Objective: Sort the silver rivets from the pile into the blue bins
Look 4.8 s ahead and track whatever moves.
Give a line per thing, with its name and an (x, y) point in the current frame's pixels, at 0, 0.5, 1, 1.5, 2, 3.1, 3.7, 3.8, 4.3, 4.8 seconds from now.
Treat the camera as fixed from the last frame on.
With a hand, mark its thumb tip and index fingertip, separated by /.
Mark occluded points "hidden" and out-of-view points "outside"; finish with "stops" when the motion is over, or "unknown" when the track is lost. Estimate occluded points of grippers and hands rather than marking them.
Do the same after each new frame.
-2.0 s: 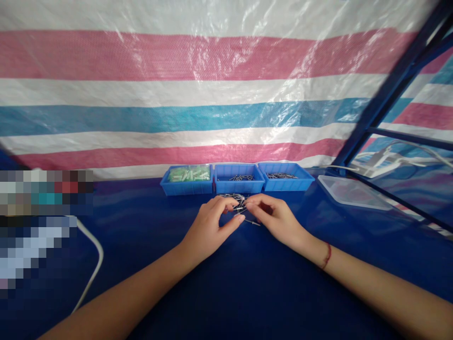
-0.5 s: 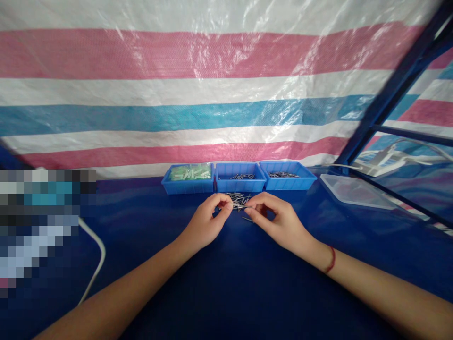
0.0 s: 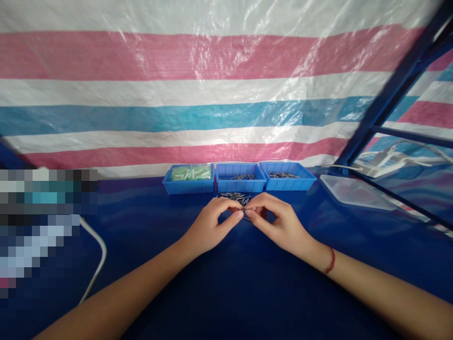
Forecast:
silver rivet: (244, 210) (238, 209) (279, 168) hidden hidden hidden hidden hidden hidden hidden
silver rivet: (247, 219) (247, 219) (247, 219) (248, 230) (240, 213) hidden hidden hidden hidden hidden
left hand: (241, 214)/(243, 212) (238, 212)/(237, 211) (245, 226)/(256, 217) (245, 225)/(246, 230) (240, 216)/(241, 206) (238, 214)/(240, 202) (230, 209)/(231, 203) (229, 210)/(229, 206) (226, 208)/(225, 209) (224, 207)/(225, 210)
right hand: (249, 213)/(247, 214) (249, 213)/(245, 215) (280, 174)/(278, 179) (263, 188)/(261, 200) (242, 218)/(242, 225) (272, 185)/(268, 184) (271, 185)/(269, 181) (264, 193)/(261, 189) (252, 211)/(248, 209) (252, 213)/(244, 207)

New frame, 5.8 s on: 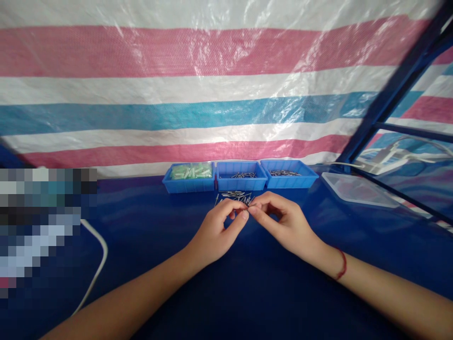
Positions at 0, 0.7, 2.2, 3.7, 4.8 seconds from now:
silver rivet: (248, 207) (245, 209) (248, 212) (254, 189) hidden
left hand: (246, 214)/(248, 216) (244, 213)/(243, 208) (245, 215)/(245, 216) (239, 209)/(234, 191) (240, 213)/(240, 213)
right hand: (251, 210)/(252, 212) (247, 216)/(247, 222) (252, 213)/(249, 215) (261, 193)/(258, 195) (266, 197)/(268, 197)

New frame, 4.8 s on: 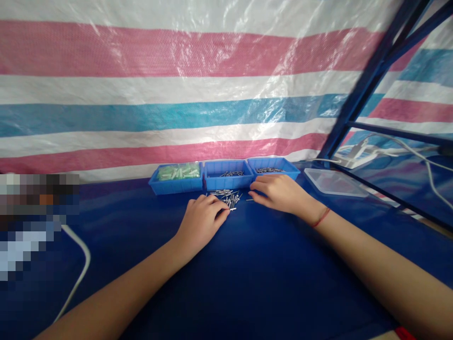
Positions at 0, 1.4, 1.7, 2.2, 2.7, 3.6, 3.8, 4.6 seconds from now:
silver rivet: (231, 210) (233, 210) (232, 210) (233, 203) (271, 167) hidden hidden hidden
right hand: (251, 194)/(254, 193) (237, 217)/(235, 219) (235, 215)/(235, 218) (236, 207)/(239, 209) (273, 167)/(272, 166) (245, 200)/(244, 202) (243, 206)/(239, 207) (235, 215)/(230, 210)

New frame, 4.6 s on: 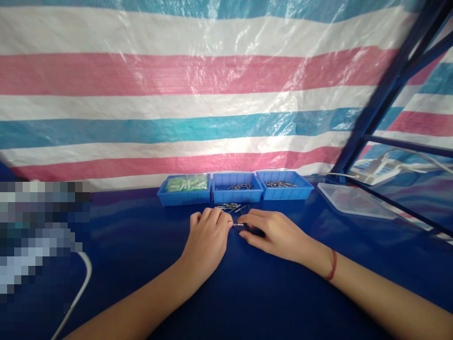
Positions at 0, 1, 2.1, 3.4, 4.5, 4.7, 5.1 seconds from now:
silver rivet: hidden hidden hidden (242, 223) (288, 171) hidden hidden
left hand: (228, 222)/(230, 226) (232, 223)/(235, 225) (229, 226)/(235, 221) (242, 230)/(247, 237) (229, 223)/(234, 217) (230, 227)/(235, 226) (252, 246)/(260, 240)
right hand: (244, 233)/(238, 227) (241, 226)/(238, 231) (291, 180)/(294, 185) (242, 227)/(245, 232) (288, 180)/(288, 188) (294, 181)/(297, 188) (276, 186)/(280, 194)

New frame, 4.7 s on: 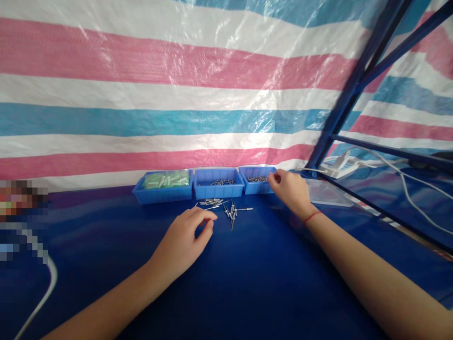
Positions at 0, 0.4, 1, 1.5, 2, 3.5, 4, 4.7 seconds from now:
silver rivet: (233, 223) (233, 223) (221, 224) (221, 224) (220, 218) (273, 173) hidden hidden
left hand: (210, 222)/(215, 221) (232, 239)/(239, 233) (214, 224)/(220, 224) (216, 221)/(219, 209) (218, 221)/(218, 217) (214, 223)/(220, 217) (200, 217)/(200, 218) (202, 224)/(207, 223)
right hand: (272, 176)/(275, 182) (255, 181)/(259, 188) (228, 227)/(225, 227) (223, 230)/(221, 233) (222, 226)/(216, 229) (271, 174)/(273, 179) (266, 176)/(267, 186) (232, 213)/(236, 226)

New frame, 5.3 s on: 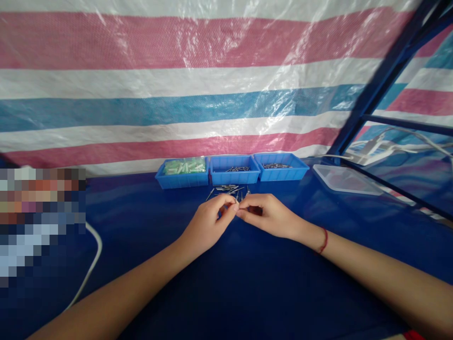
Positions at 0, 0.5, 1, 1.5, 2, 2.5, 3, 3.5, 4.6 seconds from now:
silver rivet: (237, 203) (237, 205) (241, 197) (282, 152) hidden hidden hidden hidden hidden
silver rivet: hidden hidden hidden hidden (228, 202) (238, 203) (237, 199) (239, 198) hidden
left hand: (237, 207)/(238, 210) (234, 205)/(236, 206) (232, 203)/(234, 204) (223, 198)/(228, 193) (222, 199)/(222, 202) (234, 204)/(236, 204) (233, 202)/(234, 203) (230, 201)/(233, 201) (220, 210)/(223, 214)
right hand: (238, 213)/(238, 219) (239, 214)/(235, 216) (244, 199)/(242, 197) (282, 158)/(280, 156) (260, 180)/(255, 174) (242, 208)/(237, 207) (241, 204)/(235, 206) (242, 200)/(241, 201) (273, 167)/(270, 166)

